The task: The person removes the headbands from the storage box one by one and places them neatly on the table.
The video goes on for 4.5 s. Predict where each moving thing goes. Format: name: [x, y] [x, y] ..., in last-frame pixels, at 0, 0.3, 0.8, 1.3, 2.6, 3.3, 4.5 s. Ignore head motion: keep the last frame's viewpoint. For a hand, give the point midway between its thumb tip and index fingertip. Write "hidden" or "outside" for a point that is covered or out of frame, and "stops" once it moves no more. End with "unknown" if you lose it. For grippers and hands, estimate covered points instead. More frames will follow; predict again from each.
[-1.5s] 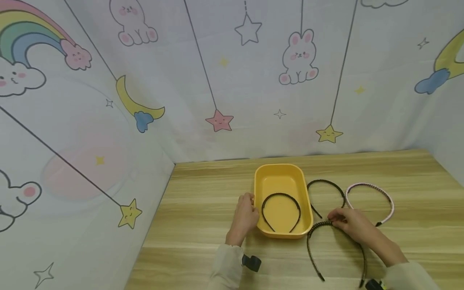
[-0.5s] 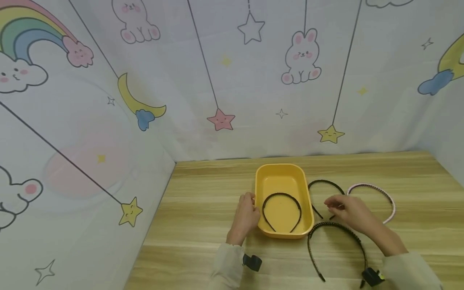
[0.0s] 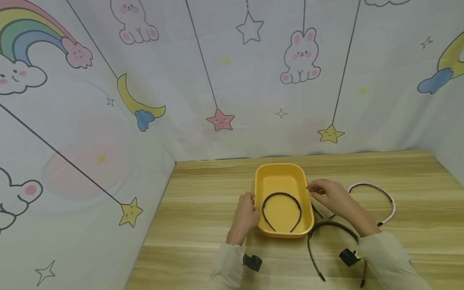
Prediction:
black toothed headband: [282, 211] [282, 211] [282, 211] [282, 211] [280, 210] [282, 201] [300, 202]
right hand: [303, 190] [295, 185] [281, 181] [274, 183] [277, 190] [277, 178] [295, 177]

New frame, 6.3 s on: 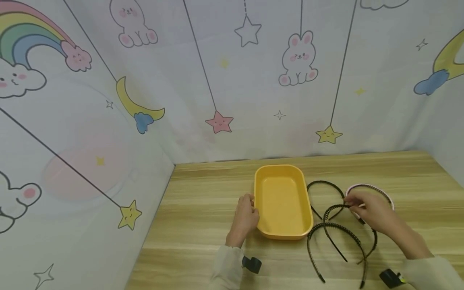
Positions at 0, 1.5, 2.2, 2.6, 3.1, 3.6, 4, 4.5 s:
black toothed headband: [350, 231] [392, 254] [398, 259] stops
right hand: [340, 203] [377, 225] [386, 229] stops

